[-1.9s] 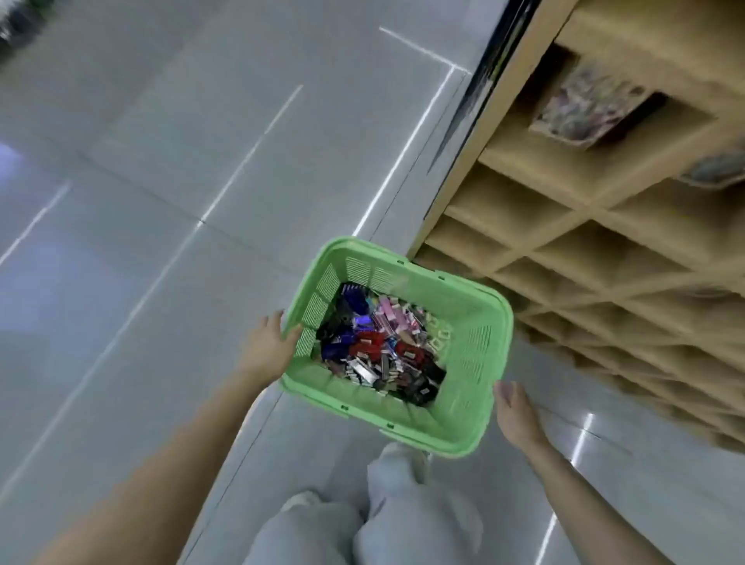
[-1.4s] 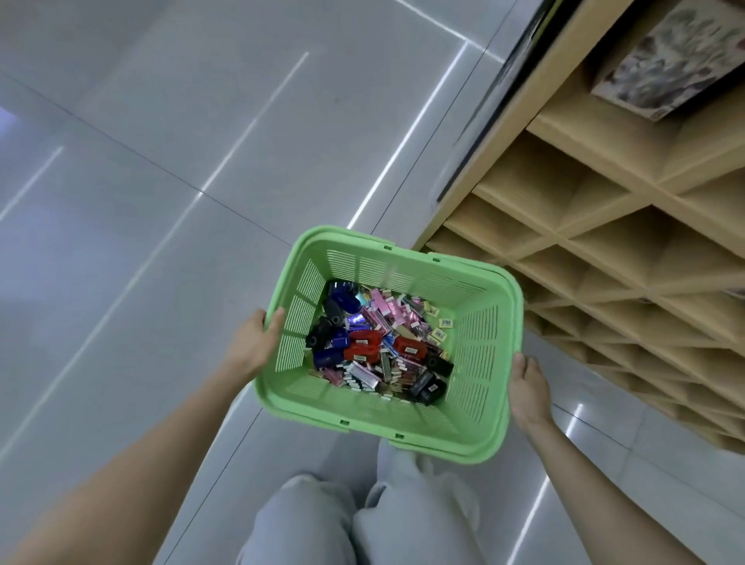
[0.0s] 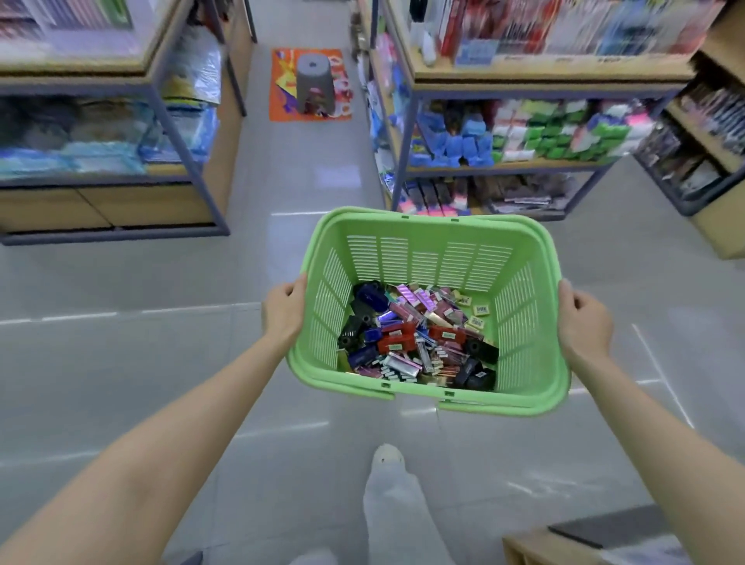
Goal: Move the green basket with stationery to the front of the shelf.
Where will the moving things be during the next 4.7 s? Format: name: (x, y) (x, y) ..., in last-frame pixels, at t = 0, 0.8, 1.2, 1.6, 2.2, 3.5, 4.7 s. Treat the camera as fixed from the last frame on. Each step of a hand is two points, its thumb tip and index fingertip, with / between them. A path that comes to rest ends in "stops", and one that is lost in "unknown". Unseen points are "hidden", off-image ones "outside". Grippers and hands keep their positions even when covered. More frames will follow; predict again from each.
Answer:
green plastic basket: (428, 315) (328, 90) (307, 25) outside outside outside outside
bunch of red pencil sharpeners: (397, 337) (314, 109) (300, 40) outside outside outside outside
red pencil sharpener: (447, 335) (347, 110) (327, 43) (306, 1) outside outside outside
black pencil sharpener: (482, 351) (371, 116) (346, 44) (323, 3) outside outside outside
black pencil sharpener: (476, 376) (369, 126) (346, 51) (321, 7) outside outside outside
blue pencil sharpener: (372, 297) (293, 93) (282, 32) outside outside outside outside
pile of shiny multicolored erasers: (428, 319) (333, 108) (316, 42) (297, 1) outside outside outside
left hand: (303, 274)/(295, 301) (241, 93)/(239, 106) (232, 36)/(235, 50) outside/(228, 4) outside outside outside/(259, 2)
right hand: (565, 280)/(564, 315) (410, 64)/(413, 86) outside/(376, 13) outside outside outside outside

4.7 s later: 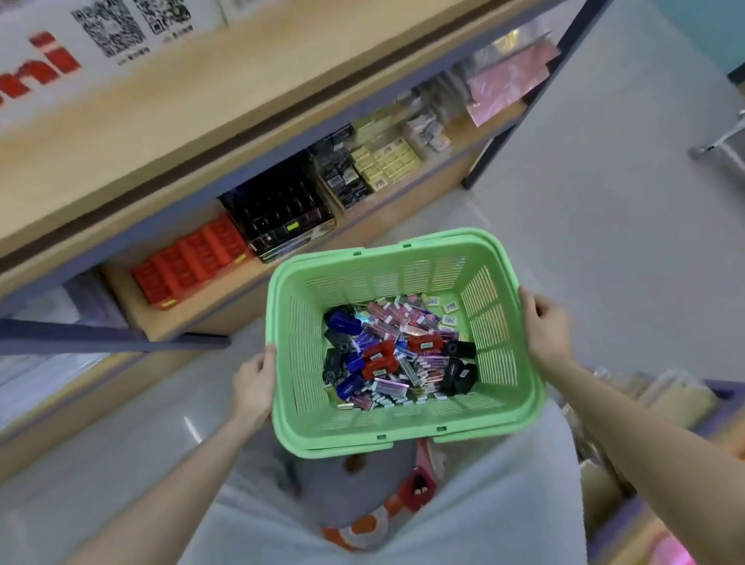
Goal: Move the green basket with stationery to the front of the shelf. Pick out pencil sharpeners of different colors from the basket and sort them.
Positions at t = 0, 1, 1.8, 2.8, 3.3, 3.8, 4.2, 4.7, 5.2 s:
green plastic basket: (404, 345) (384, 314) (384, 315) (380, 306) stops
bunch of red pencil sharpeners: (380, 359) (371, 319) (369, 324) (373, 316) (372, 321) (349, 300) (337, 298) stops
red pencil sharpener: (425, 344) (397, 312) (396, 315) (396, 309) (396, 309) (358, 309) (349, 302) stops
black pencil sharpener: (460, 350) (416, 316) (415, 320) hidden hidden (411, 308) stops
black pencil sharpener: (461, 377) (415, 330) (413, 335) hidden hidden (410, 328) stops
blue pencil sharpener: (345, 323) (349, 299) (347, 301) (346, 295) stops
pile of shiny multicolored erasers: (402, 333) (384, 306) (383, 309) (380, 295) (380, 295) (380, 295) (380, 295) (380, 305) (383, 301)
left hand: (269, 341)/(281, 376) (307, 311)/(315, 322) (310, 307)/(321, 317) (377, 322)/(372, 300) (380, 329)/(368, 313) (365, 299)/(355, 298) (353, 296)/(344, 290) stops
right hand: (523, 285)/(522, 323) (454, 285)/(454, 303) (460, 302)/(454, 290) (399, 317)/(396, 296) (388, 313)/(400, 307) (360, 316)/(362, 300) (360, 295)/(357, 286) (403, 305)/(381, 294) (369, 349)/(363, 313)

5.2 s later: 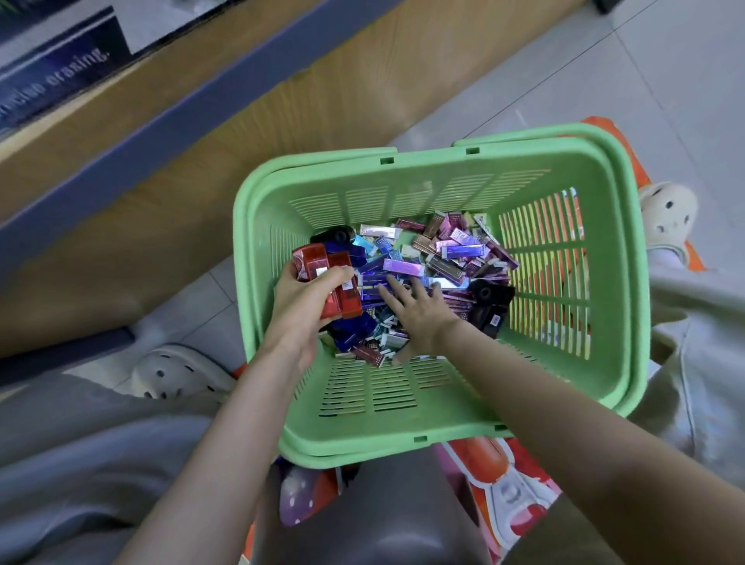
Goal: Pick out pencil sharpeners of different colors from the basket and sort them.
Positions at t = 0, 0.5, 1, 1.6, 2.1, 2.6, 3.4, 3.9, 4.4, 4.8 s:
bunch of red pencil sharpeners: (313, 273) (339, 291) (353, 296) (282, 308) (257, 303) (323, 298) (252, 304) (303, 297) (322, 291) (337, 282)
red pencil sharpener: (345, 284) (369, 303) (382, 310) (319, 328) (296, 321) (356, 320) (292, 319) (337, 317) (353, 310) (368, 302)
black pencil sharpener: (491, 294) (489, 292) (488, 290) (355, 274) hidden hidden (345, 283) hidden hidden hidden
black pencil sharpener: (489, 320) (489, 320) (489, 320) (489, 320) (489, 320) (480, 330) (347, 311) hidden hidden hidden
pile of shiny multicolored erasers: (428, 270) (432, 277) (430, 288) (430, 288) (430, 288) (430, 288) (430, 288) (434, 276) (430, 290) (429, 281)
left hand: (354, 266)/(333, 252) (378, 286)/(357, 271) (393, 294)/(372, 278) (331, 317)/(309, 271) (304, 310)/(287, 264) (373, 302)/(347, 265) (308, 311)/(281, 259) (349, 295)/(322, 261) (376, 294)/(345, 254) (377, 279)/(359, 247)
right hand: (392, 359)/(381, 284) (434, 304)/(432, 290) (483, 302)/(495, 277) (339, 289)/(363, 271) (440, 317)/(439, 298) (484, 341)/(476, 319) (343, 307)/(365, 268) (453, 317)/(418, 293) (438, 273)/(475, 207) (434, 293)/(441, 252)

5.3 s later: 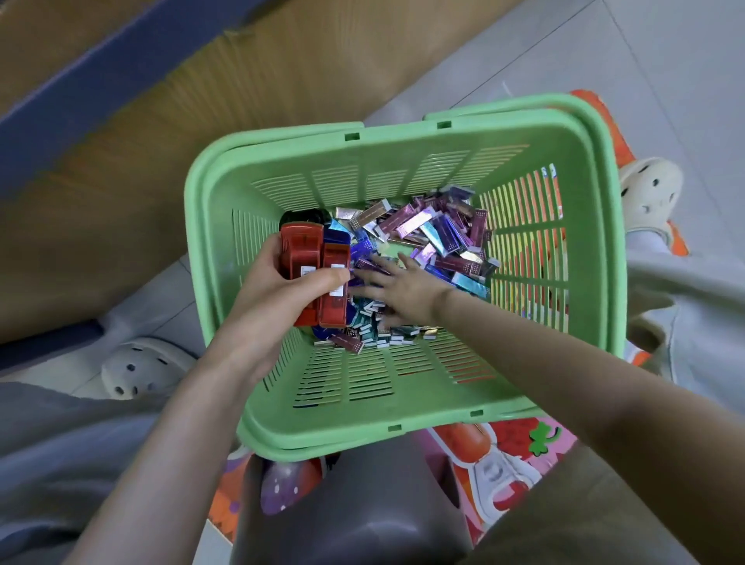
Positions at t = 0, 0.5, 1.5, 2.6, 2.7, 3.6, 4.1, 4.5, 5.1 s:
bunch of red pencil sharpeners: (302, 264) (301, 267) (272, 268) (235, 311) (232, 312) (224, 331) (268, 316) (253, 329) (166, 335)
red pencil sharpener: (334, 285) (333, 288) (306, 285) (269, 336) (268, 337) (265, 357) (304, 334) (325, 305) (298, 271)
pile of shiny multicolored erasers: (425, 250) (422, 258) (429, 256) (417, 261) (415, 261) (424, 262) (413, 278) stops
left hand: (353, 267)/(326, 232) (348, 269)/(325, 235) (323, 270)/(296, 238) (280, 325)/(262, 274) (277, 326)/(259, 274) (285, 352)/(258, 289) (322, 314)/(288, 285) (288, 329)/(271, 308) (198, 328)/(213, 306)
right hand: (375, 322)/(349, 278) (422, 303)/(395, 274) (371, 341)/(360, 305) (360, 338)/(351, 317) (376, 331)/(366, 314) (404, 337)/(389, 327) (392, 265)/(404, 227) (334, 310)/(323, 296) (356, 269)/(353, 227)

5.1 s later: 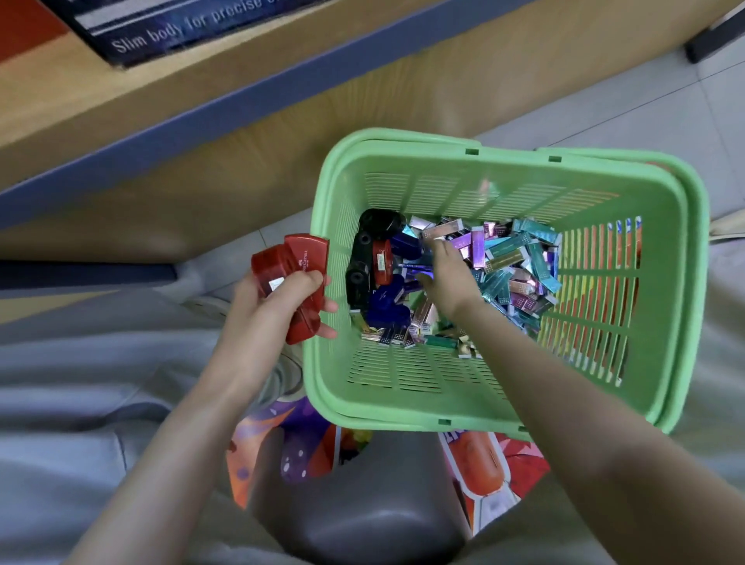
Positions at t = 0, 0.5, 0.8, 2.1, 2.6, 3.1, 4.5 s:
bunch of red pencil sharpeners: (291, 277) (331, 279) (352, 283) (298, 347) (302, 340) (369, 330) (303, 267)
blue pencil sharpener: (383, 302) (383, 302) (383, 302) (393, 328) (392, 284) (371, 267) (371, 267)
blue pencil sharpener: (393, 316) (393, 316) (393, 316) (393, 316) (393, 316) (393, 316) (412, 312)
pile of shiny multicolored erasers: (495, 277) (494, 273) (500, 280) (503, 294) stops
left hand: (325, 276)/(327, 265) (357, 277)/(363, 268) (374, 282)/(379, 276) (329, 326)/(330, 347) (333, 317)/(337, 326) (375, 313)/(367, 295) (336, 259)/(303, 241)
right hand: (420, 275)/(426, 236) (418, 308)/(429, 282) (444, 299)/(439, 294) (379, 348)/(402, 298) (382, 280)/(398, 254) (403, 350)/(390, 307) (405, 323)/(416, 304)

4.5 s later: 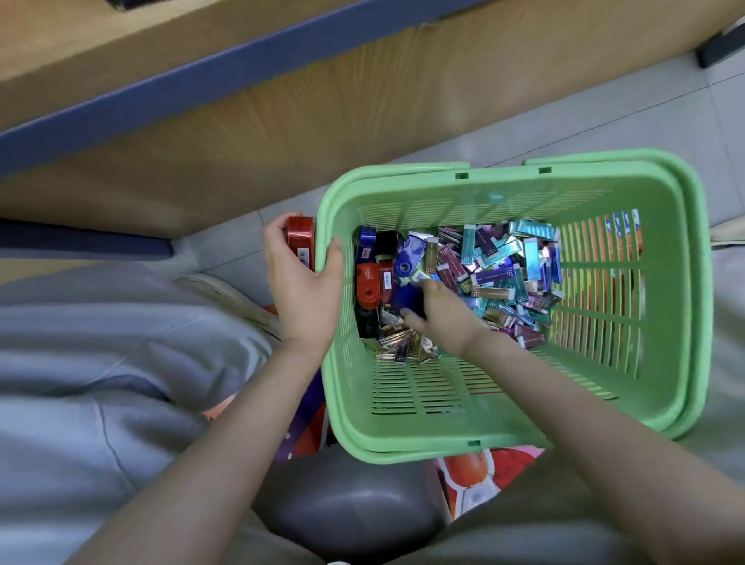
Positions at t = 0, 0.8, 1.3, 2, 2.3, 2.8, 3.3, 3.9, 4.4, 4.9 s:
bunch of red pencil sharpeners: (300, 241) (430, 278) (432, 274) (433, 284) (434, 288) (434, 296) stops
blue pencil sharpener: (410, 257) (410, 257) (410, 257) (410, 257) (410, 257) (427, 261) (432, 247) (396, 219) (383, 219) (382, 229)
blue pencil sharpener: (407, 299) (395, 237) stops
pile of shiny multicolored erasers: (498, 280) (505, 278) (503, 278) (511, 281) (519, 277) (517, 273) (532, 266) (516, 264) (522, 262) (515, 261)
left hand: (334, 237)/(302, 216) (432, 281)/(428, 266) (421, 277)/(429, 253) (445, 264)/(435, 221) (466, 275)/(450, 231) (439, 279)/(419, 241) (449, 261)/(442, 229) (415, 231)/(407, 206) (403, 229)/(399, 205) (402, 239)/(400, 213)
right hand: (400, 310)/(412, 292) (435, 344)/(429, 302) (396, 356)/(406, 320) (534, 303)/(555, 250) (512, 310)/(541, 264) (513, 303)/(515, 258) (451, 273)/(433, 232) (438, 274)/(426, 253) (412, 278)/(414, 246) (370, 288)/(383, 266)

